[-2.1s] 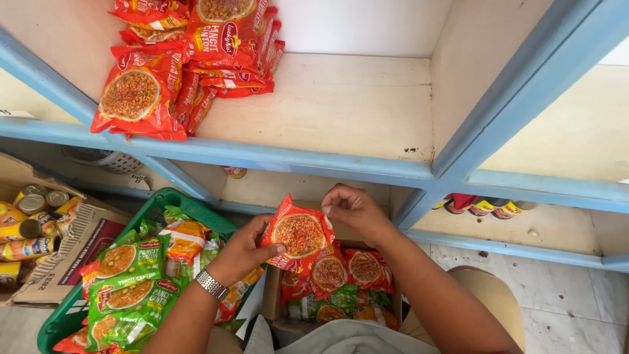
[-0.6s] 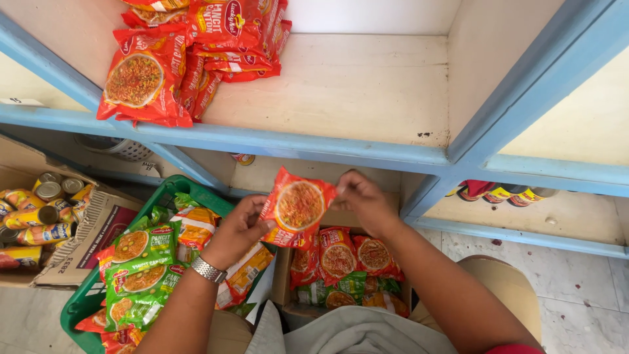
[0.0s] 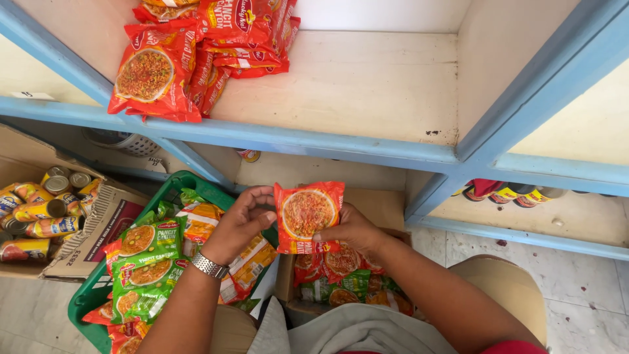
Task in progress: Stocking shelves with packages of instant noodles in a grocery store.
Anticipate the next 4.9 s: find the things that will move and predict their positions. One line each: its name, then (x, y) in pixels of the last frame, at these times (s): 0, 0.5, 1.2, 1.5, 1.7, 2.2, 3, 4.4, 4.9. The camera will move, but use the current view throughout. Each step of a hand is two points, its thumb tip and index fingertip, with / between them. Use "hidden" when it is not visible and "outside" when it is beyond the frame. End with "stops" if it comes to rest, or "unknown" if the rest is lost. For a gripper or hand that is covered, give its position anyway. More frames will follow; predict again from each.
red instant noodle packet: (309, 216) (308, 224) (316, 222) (308, 225) (316, 199) (311, 205) (296, 207) (207, 163) (74, 54)
left hand: (271, 216)/(274, 192) (276, 223)/(279, 207) (281, 231)/(281, 225) (268, 218)/(267, 218) (257, 205)/(258, 199) (294, 233)/(292, 197) (269, 230)/(277, 198) (187, 201)/(175, 158) (72, 107)/(27, 57)
right hand: (316, 237)/(305, 211) (323, 240)/(311, 215) (335, 232)/(320, 212) (328, 227)/(320, 214) (332, 200)/(323, 191) (329, 201)/(321, 205) (316, 208)/(309, 208) (241, 211)/(222, 158) (135, 105)/(82, 47)

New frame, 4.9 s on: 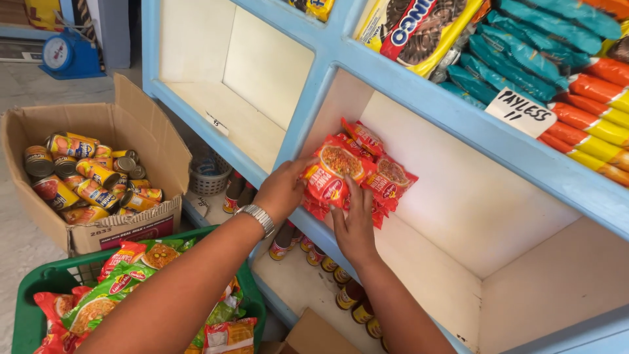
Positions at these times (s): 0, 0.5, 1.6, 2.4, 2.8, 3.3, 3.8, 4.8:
red instant noodle packet: (336, 172) (327, 166) (317, 166) hidden hidden hidden hidden (334, 191)
red instant noodle packet: outside outside outside outside outside (331, 350) (340, 323) (346, 325)
left hand: (301, 182)/(316, 156) (305, 178)/(313, 162) (277, 231)/(283, 226) (307, 265)/(314, 262) (321, 318)/(328, 315) (309, 318)/(318, 312) (322, 317)/(325, 314) (326, 316)/(333, 302)
right hand: (333, 207)/(347, 175) (317, 200)/(310, 176) (320, 194)/(328, 166) outside outside outside (350, 351)/(350, 322) (386, 323)/(366, 313)

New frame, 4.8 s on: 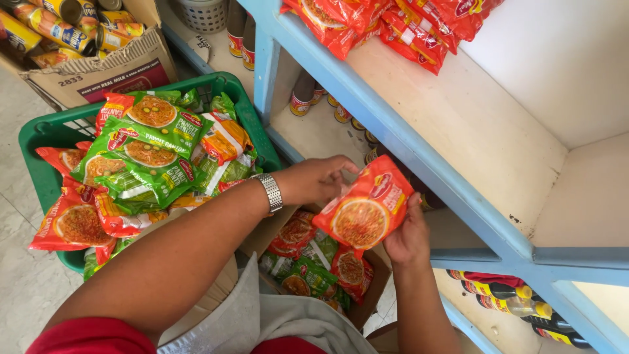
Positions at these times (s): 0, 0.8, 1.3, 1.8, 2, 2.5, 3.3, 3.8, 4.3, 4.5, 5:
red instant noodle packet: (367, 207) (367, 189) (344, 159) (348, 167) (347, 163) (354, 188) (343, 198) (336, 216) (348, 221) (361, 218) (383, 188)
left hand: (345, 191)/(355, 174) (349, 199)/(353, 174) (335, 169)/(332, 153) (334, 174)/(334, 158) (334, 169)/(333, 154) (341, 192)/(340, 166) (322, 209)/(336, 173) (315, 223)/(332, 189) (319, 220)/(342, 183) (328, 213)/(352, 173) (344, 185)/(359, 149)
right hand: (419, 194)/(395, 183) (402, 196)/(383, 180) (352, 213)/(344, 214) (348, 220)/(350, 220) (352, 218)/(372, 191) (370, 218)/(370, 202) (362, 215)/(364, 199) (355, 224)/(352, 210) (355, 234)/(368, 206) (359, 237)/(377, 205) (379, 215)/(399, 179)

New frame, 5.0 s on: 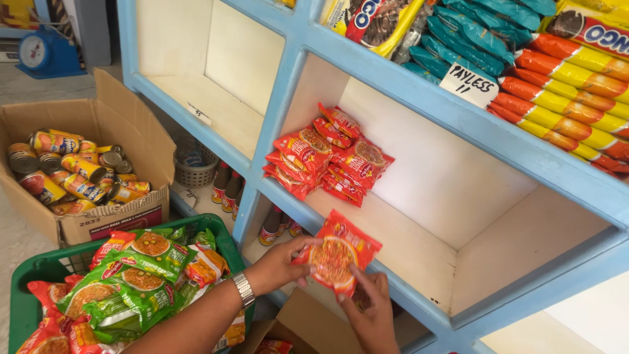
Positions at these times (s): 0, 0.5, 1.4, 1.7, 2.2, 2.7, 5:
red instant noodle packet: (338, 255) (333, 204) (323, 191) (322, 198) (316, 199) stops
red instant noodle packet: outside outside outside outside outside outside (336, 338)
left hand: (313, 269)/(322, 244) (326, 213)/(327, 195) (299, 233)/(318, 211) (302, 236)/(318, 212) (299, 268)/(312, 251) (301, 310)/(312, 301) (342, 321)/(346, 316)
right hand: (340, 298)/(352, 267) (344, 232)/(347, 209) (328, 229)/(332, 205) (318, 238)/(324, 214) (316, 262)/(319, 242) outside unknown

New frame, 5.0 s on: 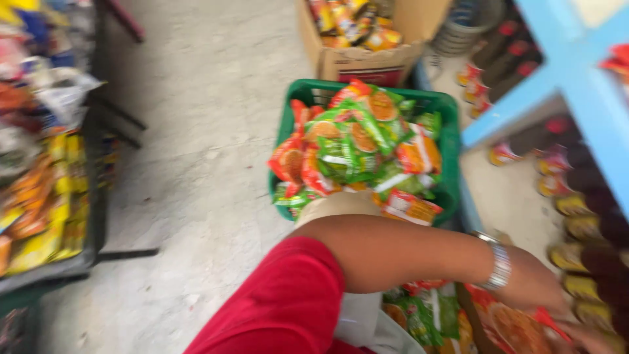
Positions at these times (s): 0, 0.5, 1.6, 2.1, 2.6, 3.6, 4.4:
red instant noodle packet: (516, 326) (511, 304) (538, 311) outside outside outside outside
left hand: (534, 313)/(543, 311) (519, 287)/(526, 285) (543, 242)/(544, 242) (543, 272)/(589, 261) (553, 285)/(614, 268) (591, 167)/outside (597, 144)/outside

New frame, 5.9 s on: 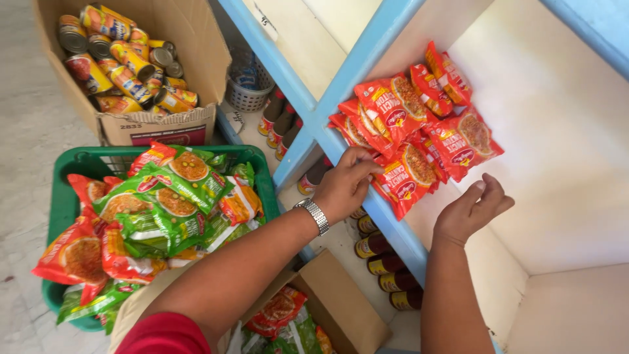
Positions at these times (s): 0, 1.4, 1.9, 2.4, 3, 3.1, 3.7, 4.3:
red instant noodle packet: (406, 177) (432, 181) stops
red instant noodle packet: (276, 311) (283, 307) (302, 318) (353, 290) (358, 293) (358, 294) (383, 298) (388, 251)
left hand: (366, 180)/(379, 171) (343, 268)/(354, 266) (340, 265)/(351, 262) (348, 289)/(367, 269) (336, 282)/(345, 270) (342, 286)/(350, 274) (363, 292)/(360, 273) (373, 254)/(381, 248)
right hand: (480, 185)/(484, 176) (295, 313)/(293, 320) (314, 305)/(319, 307) (376, 285)/(374, 280) (403, 281)/(403, 275) (392, 283)/(395, 274) unknown

